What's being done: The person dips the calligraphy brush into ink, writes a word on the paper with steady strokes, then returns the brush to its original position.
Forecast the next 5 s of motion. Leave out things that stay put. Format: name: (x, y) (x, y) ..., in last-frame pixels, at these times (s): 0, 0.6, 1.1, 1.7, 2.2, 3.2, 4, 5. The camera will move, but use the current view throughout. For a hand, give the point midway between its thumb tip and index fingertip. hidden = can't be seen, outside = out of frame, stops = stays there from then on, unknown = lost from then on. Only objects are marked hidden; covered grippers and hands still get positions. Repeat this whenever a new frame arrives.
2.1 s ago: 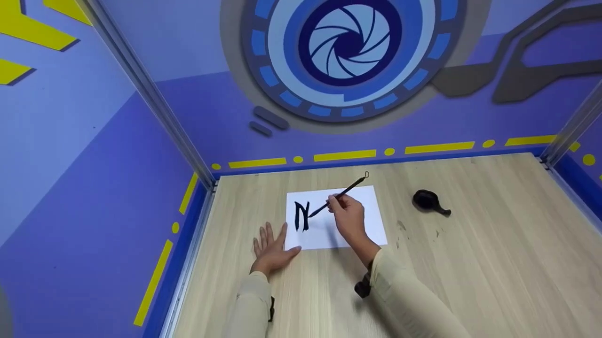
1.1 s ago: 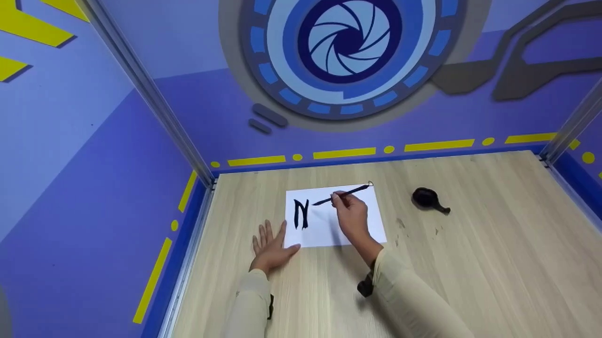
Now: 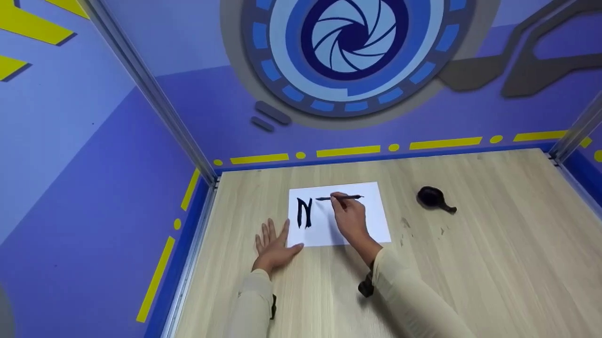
dark calligraphy brush: (340, 197) (338, 198) (339, 200) (341, 199) (345, 195) (362, 198) (357, 201) (353, 203)
right hand: (334, 200) (332, 201) (333, 203) (336, 205) (341, 201) (356, 199) (350, 202) (347, 205)

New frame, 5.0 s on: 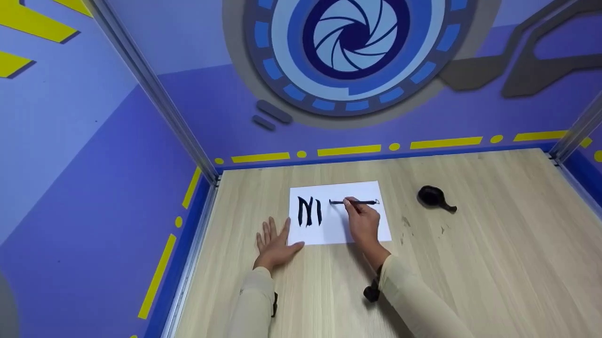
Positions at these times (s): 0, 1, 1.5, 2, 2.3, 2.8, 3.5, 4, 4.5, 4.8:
dark calligraphy brush: (354, 202) (349, 206) (351, 202) (354, 202) (356, 201) (361, 199) (364, 199) (366, 200) (361, 200) (358, 202)
right hand: (348, 203) (342, 213) (345, 206) (349, 203) (351, 202) (355, 200) (359, 200) (361, 200) (355, 201) (352, 202)

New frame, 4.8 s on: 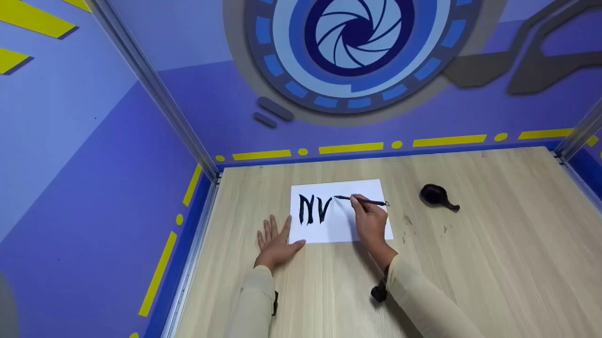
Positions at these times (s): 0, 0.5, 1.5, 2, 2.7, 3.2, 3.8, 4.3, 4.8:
dark calligraphy brush: (360, 200) (358, 200) (359, 199) (358, 197) (369, 196) (378, 197) (377, 199) (368, 201) (365, 202)
right hand: (354, 200) (354, 202) (353, 204) (352, 205) (363, 200) (371, 199) (370, 199) (362, 201) (362, 203)

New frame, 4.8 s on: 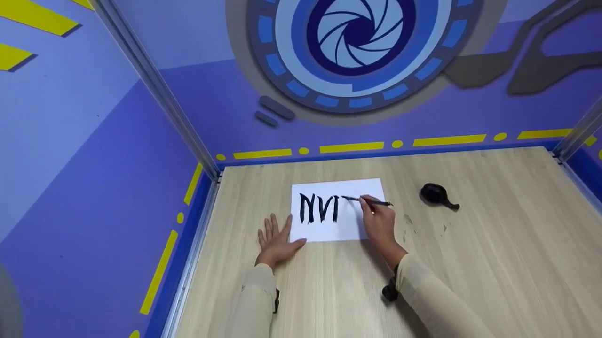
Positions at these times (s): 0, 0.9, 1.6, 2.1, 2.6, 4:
dark calligraphy brush: (366, 201) (366, 194) (371, 190) (373, 190) (376, 192) (365, 201)

